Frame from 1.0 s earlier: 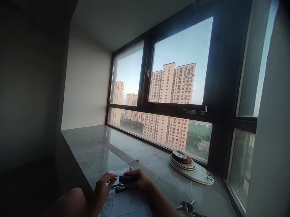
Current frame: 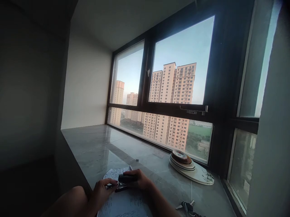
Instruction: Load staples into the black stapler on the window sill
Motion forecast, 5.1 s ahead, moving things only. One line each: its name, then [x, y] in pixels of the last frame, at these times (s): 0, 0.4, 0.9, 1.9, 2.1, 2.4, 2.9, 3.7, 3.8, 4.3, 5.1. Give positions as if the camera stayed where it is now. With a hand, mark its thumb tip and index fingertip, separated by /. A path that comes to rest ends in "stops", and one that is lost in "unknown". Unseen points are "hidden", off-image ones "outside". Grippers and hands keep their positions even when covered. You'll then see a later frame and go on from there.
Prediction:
black stapler with orange button: [127, 181] [127, 181] [127, 181] [122, 184] [134, 183] [136, 182] [136, 182] [136, 182] [136, 182] [126, 189] [128, 184]
handwritten sheets of paper: [124, 199] [124, 199] [124, 199] [123, 198] [137, 198] [131, 201] stops
short strip of staples: [137, 160] [137, 160] [137, 160] [137, 160] [137, 160] [137, 160] [134, 160] [119, 163] stops
left hand: [117, 185]/[117, 185] [118, 184]/[119, 184] [111, 186]/[112, 185] [112, 187]/[112, 177] [112, 184]/[111, 181] [110, 183]/[112, 179] [112, 184]/[114, 181] [114, 185]/[115, 186] [118, 188]/[120, 187] [121, 198]/[124, 189] [120, 196]/[121, 182]
right hand: [128, 188]/[124, 174] [128, 188]/[123, 174] [129, 188]/[124, 174] [125, 191]/[122, 180] [140, 171]/[137, 179] [143, 167]/[143, 165] [134, 164]/[133, 159] [132, 171]/[131, 164] [133, 171]/[131, 165] [134, 188]/[127, 181] [140, 182]/[131, 176]

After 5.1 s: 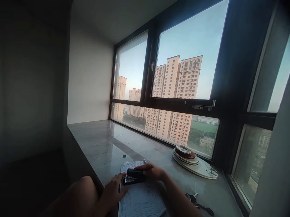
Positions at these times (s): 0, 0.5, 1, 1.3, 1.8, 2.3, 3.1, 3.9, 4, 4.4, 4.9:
black stapler with orange button: [134, 176] [134, 177] [131, 170] [126, 169] [127, 166] [133, 175] stops
short strip of staples: hidden hidden hidden [110, 172] [107, 174] [111, 173] [122, 177] [148, 157] [147, 156] stops
left hand: [126, 186]/[126, 174] [126, 186]/[126, 173] [115, 169]/[116, 167] [110, 170]/[114, 166] [109, 174]/[112, 166] [114, 170]/[114, 174] [128, 177]/[126, 185] [117, 158]/[119, 156] [118, 157]/[120, 151] [119, 156]/[121, 151] [120, 153]/[119, 148]
right hand: [145, 174]/[136, 169] [145, 176]/[135, 169] [134, 177]/[131, 171] [130, 172]/[122, 166] [131, 171]/[126, 166] [134, 180]/[132, 168] [126, 181]/[123, 176] [150, 160]/[147, 158] [149, 160]/[147, 157] [149, 160]/[146, 157] [149, 161]/[144, 158]

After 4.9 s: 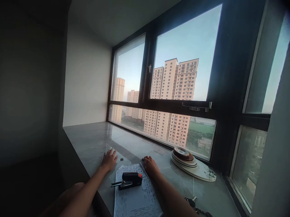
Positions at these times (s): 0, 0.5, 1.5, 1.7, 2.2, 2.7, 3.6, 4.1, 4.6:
short strip of staples: [121, 159] [121, 159] [119, 160] [114, 160] [113, 168] [116, 168] [118, 182] [116, 181] [115, 182]
left hand: [117, 156]/[116, 151] [115, 156]/[113, 152] [118, 163]/[122, 161] [114, 163]/[117, 162] [114, 168]/[116, 167] [117, 168]/[116, 165] [118, 182]/[119, 179] [118, 182]/[119, 180] [117, 183]/[118, 181]
right hand: [147, 164]/[142, 161] [146, 164]/[142, 160] [148, 165]/[143, 159] [148, 164]/[143, 158] [145, 164]/[140, 159] [135, 179]/[129, 173] [133, 180]/[127, 174] stops

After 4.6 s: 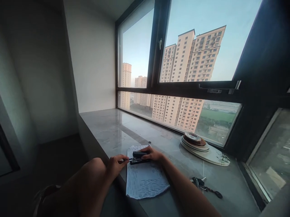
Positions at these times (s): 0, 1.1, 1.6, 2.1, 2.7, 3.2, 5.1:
left hand: [130, 160]/[131, 159] [127, 156]/[128, 153] [128, 158]/[128, 160] [130, 158]/[130, 159] [131, 160]/[131, 159] [128, 158]/[130, 156] [128, 161]/[131, 154]

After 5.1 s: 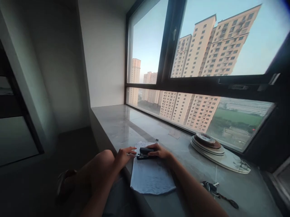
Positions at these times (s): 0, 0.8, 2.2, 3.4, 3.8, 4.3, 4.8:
black stapler with orange button: [147, 153] [158, 155] [148, 157] [143, 154] [140, 153] [144, 145] [146, 154]
short strip of staples: [157, 139] [155, 140] [140, 137] stops
short strip of staples: hidden hidden hidden hidden hidden [126, 151] [116, 149]
left hand: [133, 156]/[136, 149] [130, 150]/[132, 151] [140, 155]/[143, 150] [138, 158]/[136, 148] [127, 146]/[128, 145] [129, 151]/[129, 147] [125, 147]/[121, 147]
right hand: [149, 155]/[144, 151] [159, 139]/[158, 139] [152, 144]/[148, 138] [147, 164]/[143, 157] [143, 153]/[134, 151] [148, 147]/[140, 142] [147, 160]/[144, 152]

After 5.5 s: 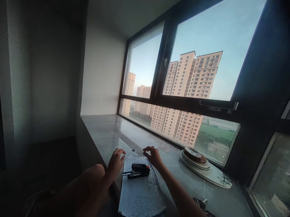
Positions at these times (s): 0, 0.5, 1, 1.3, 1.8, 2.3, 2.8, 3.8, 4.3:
short strip of staples: [133, 150] [133, 150] [134, 149] [130, 151] [124, 155] [126, 161] [124, 165] [122, 169] [120, 169]
short strip of staples: [144, 151] [151, 155] [149, 153] stops
left hand: [125, 156]/[126, 155] [131, 157]/[134, 153] [134, 154]/[136, 151] [132, 154]/[132, 153] [124, 155]/[126, 155] [126, 164]/[129, 160] [125, 166]/[127, 165] [127, 171]/[128, 168] [126, 170]/[127, 168]
right hand: [144, 153]/[143, 151] [152, 157]/[149, 156] [151, 157]/[146, 153] [147, 157]/[145, 156] [139, 175]/[138, 171] stops

